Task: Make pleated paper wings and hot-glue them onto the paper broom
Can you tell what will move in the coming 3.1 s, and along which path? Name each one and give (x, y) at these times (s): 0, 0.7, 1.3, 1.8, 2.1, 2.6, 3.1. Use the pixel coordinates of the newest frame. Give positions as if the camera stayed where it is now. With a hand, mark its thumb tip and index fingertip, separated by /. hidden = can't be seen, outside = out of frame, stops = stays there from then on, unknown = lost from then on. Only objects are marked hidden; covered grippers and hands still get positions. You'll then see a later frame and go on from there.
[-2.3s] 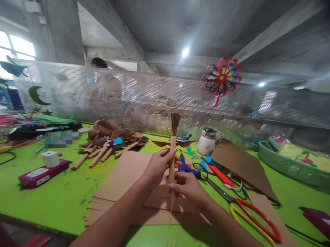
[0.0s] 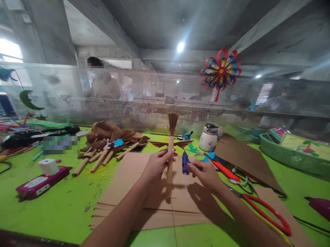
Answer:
brown paper broom with yellow string: (171, 152) (169, 153) (146, 146) (145, 156) (144, 160) (142, 156) (141, 156)
left hand: (175, 151)/(177, 153) (174, 149)/(174, 153) (152, 146)/(152, 149) unknown
right hand: (188, 165)/(187, 171) (203, 151)/(201, 154) (236, 154)/(234, 154) (225, 159)/(224, 160) (221, 159)/(218, 161) stops

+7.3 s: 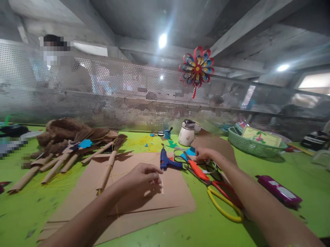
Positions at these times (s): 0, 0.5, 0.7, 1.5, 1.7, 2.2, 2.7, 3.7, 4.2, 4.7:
small brown paper square: hidden (198, 145) (191, 152) (162, 181) (156, 172) (151, 165) (160, 197) (152, 200) (151, 191) (150, 193)
left hand: (161, 177)/(164, 177) (158, 176)/(159, 175) (157, 173)/(161, 172) (157, 183)/(163, 168) (153, 173)/(157, 159) (145, 166)/(148, 152) (155, 193)/(159, 187) (149, 191)/(148, 191) (148, 181)/(145, 183) (146, 183)/(147, 186)
right hand: (194, 157)/(194, 155) (200, 143)/(201, 145) (195, 147)/(194, 146) (167, 171)/(166, 165) (172, 166)/(171, 167) (166, 190)/(164, 194) (172, 174)/(172, 177) (166, 179)/(161, 178) (167, 181)/(161, 179) (175, 168)/(170, 168)

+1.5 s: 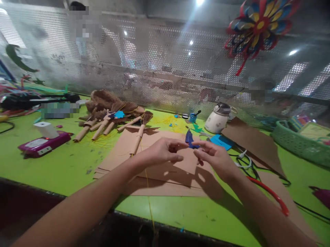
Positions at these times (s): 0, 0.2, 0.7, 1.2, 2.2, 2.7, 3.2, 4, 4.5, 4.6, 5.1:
small brown paper square: (188, 158) (182, 149) (177, 142) (183, 172) (175, 173) (174, 164) (173, 166) (174, 168) stops
blue hot glue gun: (190, 140) (190, 140) (190, 140) (190, 140) (190, 140) (190, 140) (190, 140) (188, 143) (188, 142) (189, 142) (204, 132)
left hand: (184, 159)/(189, 147) (180, 150)/(184, 137) (171, 141)/(174, 129) (180, 167)/(184, 164) (174, 164)/(173, 164) (174, 156)/(170, 156) (170, 157)/(171, 159) (167, 161)/(174, 158) stops
right hand: (196, 150)/(192, 145) (200, 147)/(197, 148) (190, 168)/(187, 170) (198, 155)/(197, 158) (191, 158)/(184, 156) (191, 160)/(184, 157) (200, 150)/(194, 149) (197, 149)/(192, 144) (197, 149)/(192, 144) (196, 148)/(192, 143) (203, 140)/(203, 134)

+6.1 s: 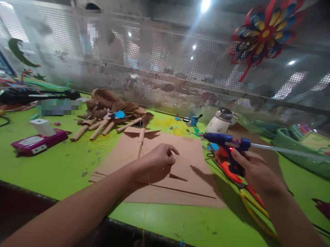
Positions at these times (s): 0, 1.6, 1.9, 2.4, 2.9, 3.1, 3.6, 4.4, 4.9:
blue hot glue gun: (229, 143) (211, 161) (210, 162) (207, 162) (207, 164) (208, 163) (203, 163) (197, 163) (197, 164)
right hand: (229, 152)/(220, 151) (215, 168)/(212, 171) (214, 171)/(212, 173) (211, 173)/(211, 175) (211, 173)/(211, 176) (213, 174)/(212, 176) (207, 173)/(201, 168) (200, 172)/(195, 171) (201, 173)/(198, 174)

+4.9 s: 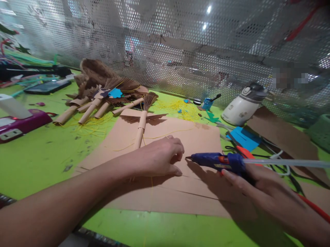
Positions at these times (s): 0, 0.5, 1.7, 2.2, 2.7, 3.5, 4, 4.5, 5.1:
left hand: (182, 174)/(179, 166) (180, 173)/(182, 158) (181, 174)/(182, 160) (181, 174)/(180, 162) (180, 174)/(180, 160) (181, 173)/(179, 161) (179, 173)/(180, 162) stops

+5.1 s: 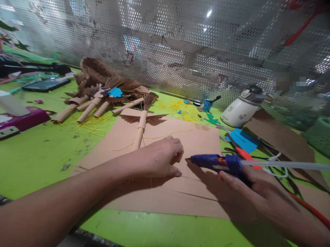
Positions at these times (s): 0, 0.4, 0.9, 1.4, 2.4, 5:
left hand: (180, 174)/(181, 162) (180, 174)/(181, 163) (180, 174)/(180, 166) (180, 175)/(180, 165) (180, 174)/(178, 166) (179, 174)/(174, 167)
right hand: (225, 176)/(215, 170) (224, 176)/(212, 167) (224, 175)/(220, 172) (223, 176)/(217, 172) (224, 175)/(220, 174) unknown

